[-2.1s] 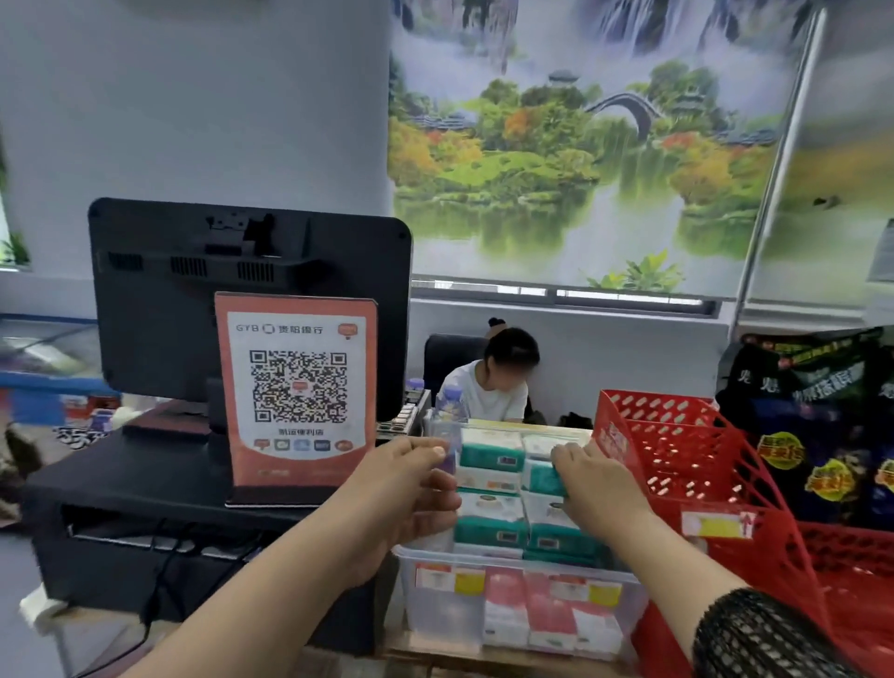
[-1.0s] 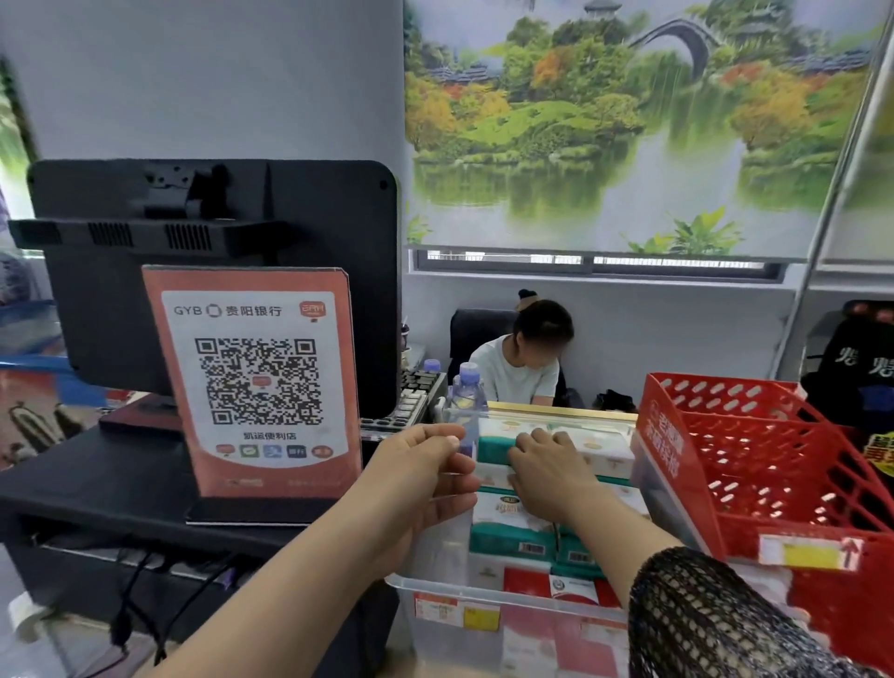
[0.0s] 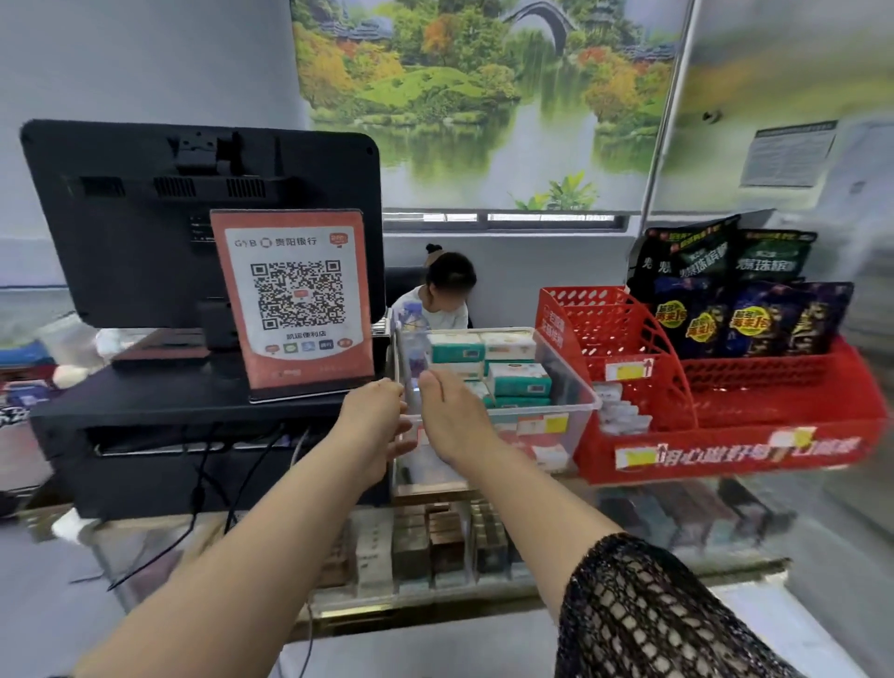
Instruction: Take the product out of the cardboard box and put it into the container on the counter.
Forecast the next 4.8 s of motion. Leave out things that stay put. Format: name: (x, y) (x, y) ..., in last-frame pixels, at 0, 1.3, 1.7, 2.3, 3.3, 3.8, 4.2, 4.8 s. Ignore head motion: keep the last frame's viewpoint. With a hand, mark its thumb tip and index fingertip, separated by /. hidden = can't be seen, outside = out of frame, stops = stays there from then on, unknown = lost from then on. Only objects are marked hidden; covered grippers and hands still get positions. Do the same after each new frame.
white and teal tissue pack: outside outside outside outside (417, 586) (472, 357) (466, 341) (454, 379)
right hand: (426, 369)/(413, 386) outside outside outside (439, 607)/(415, 541) (513, 401)/(501, 361) (480, 350)/(473, 328) (468, 376)/(453, 364)

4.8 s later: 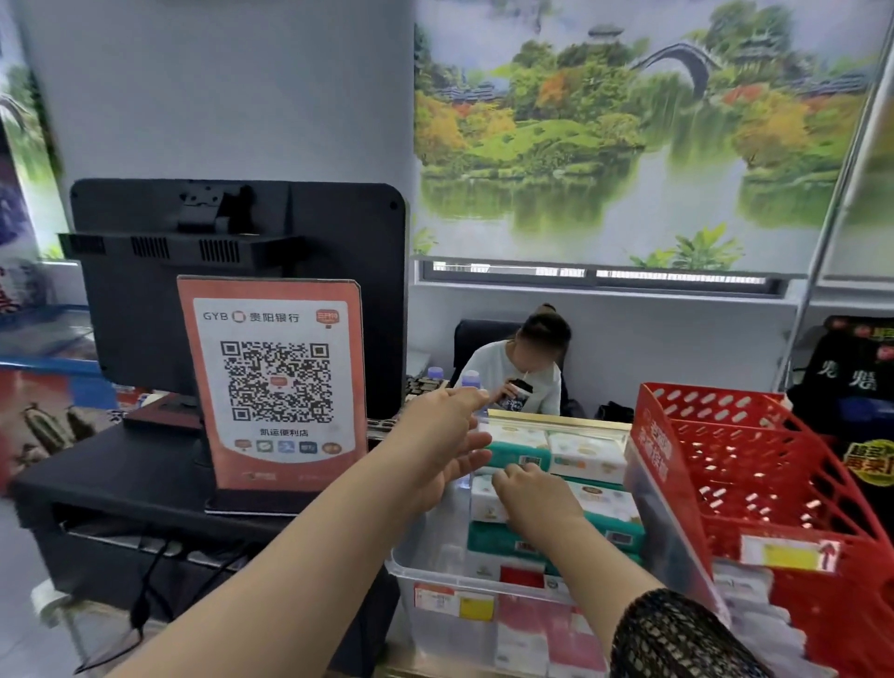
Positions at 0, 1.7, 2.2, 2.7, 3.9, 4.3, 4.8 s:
left hand: (484, 389)/(482, 396) outside outside outside outside outside outside
right hand: (517, 499)/(500, 476) (509, 674)/(489, 646) outside outside outside outside outside

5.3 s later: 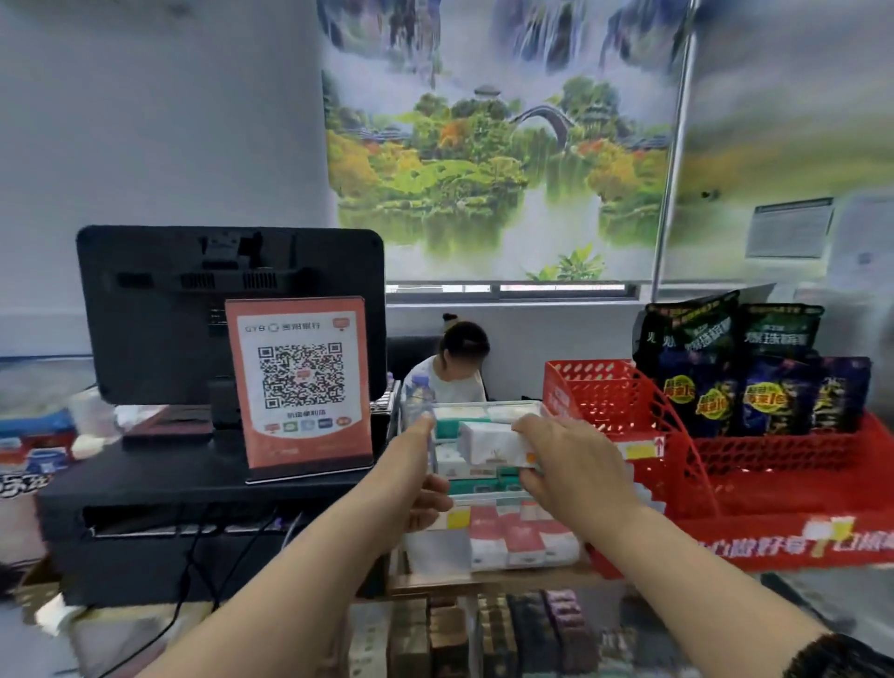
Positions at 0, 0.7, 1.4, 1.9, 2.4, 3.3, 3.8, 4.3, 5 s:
white and teal tissue pack: (497, 443) (515, 426) (514, 437) (521, 438) stops
left hand: (427, 414)/(448, 460) (412, 382)/(433, 393) (415, 387)/(435, 396) (398, 411)/(417, 425) (355, 548)/(376, 555) outside unknown
right hand: (521, 474)/(516, 436) (524, 427)/(513, 417) (528, 448)/(522, 436) (470, 398)/(476, 403) (444, 485)/(435, 484) outside outside outside outside

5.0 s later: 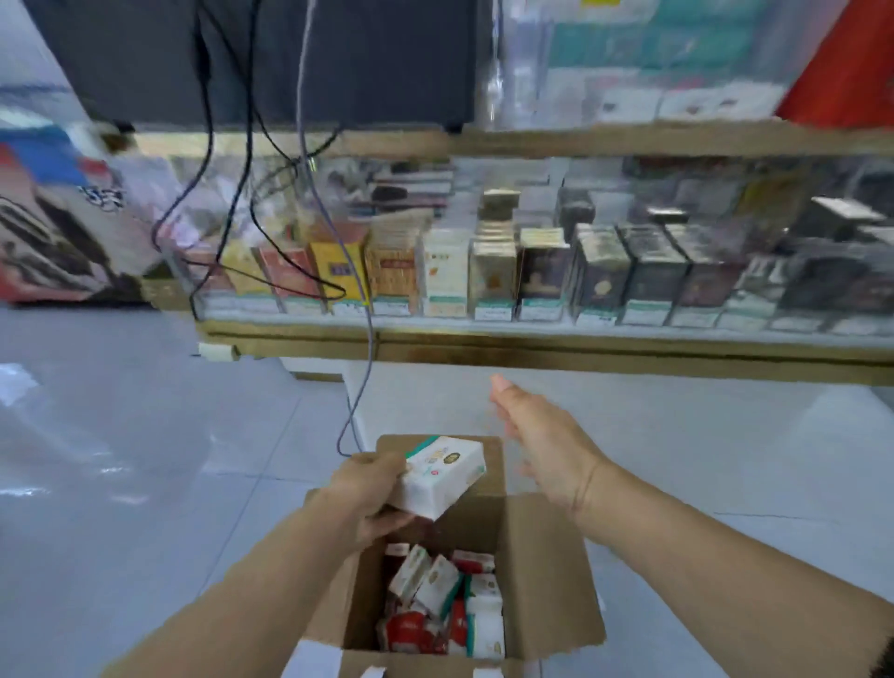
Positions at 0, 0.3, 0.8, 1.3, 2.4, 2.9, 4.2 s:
white and teal tissue pack: (441, 475) (502, 125) outside outside outside outside outside
left hand: (405, 465)/(412, 462) (408, 177)/(422, 195) outside outside outside outside (449, 291)/(449, 321)
right hand: (494, 368)/(471, 391) outside outside outside outside outside (691, 182)/(611, 245)

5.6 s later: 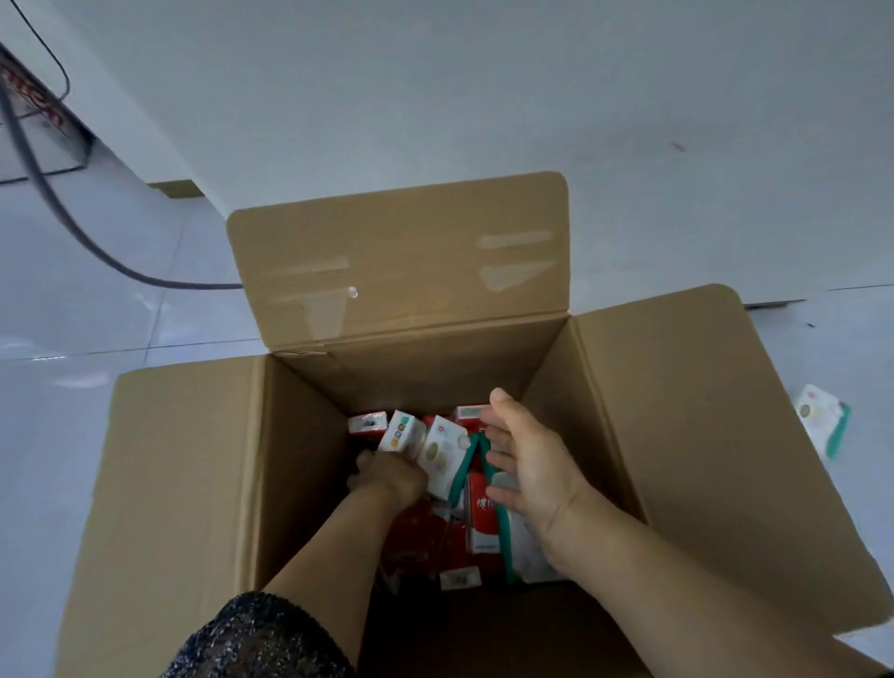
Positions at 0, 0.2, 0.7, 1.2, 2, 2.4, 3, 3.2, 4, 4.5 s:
white and teal tissue pack: (401, 438) (401, 439) (398, 432) (427, 392) hidden hidden hidden hidden hidden hidden
left hand: (411, 461)/(390, 461) (410, 458)/(370, 450) (401, 452)/(399, 445) (409, 428)/(435, 420) unknown
right hand: (486, 392)/(474, 409) (485, 394)/(467, 411) (480, 395)/(462, 408) (505, 330)/(493, 360) unknown

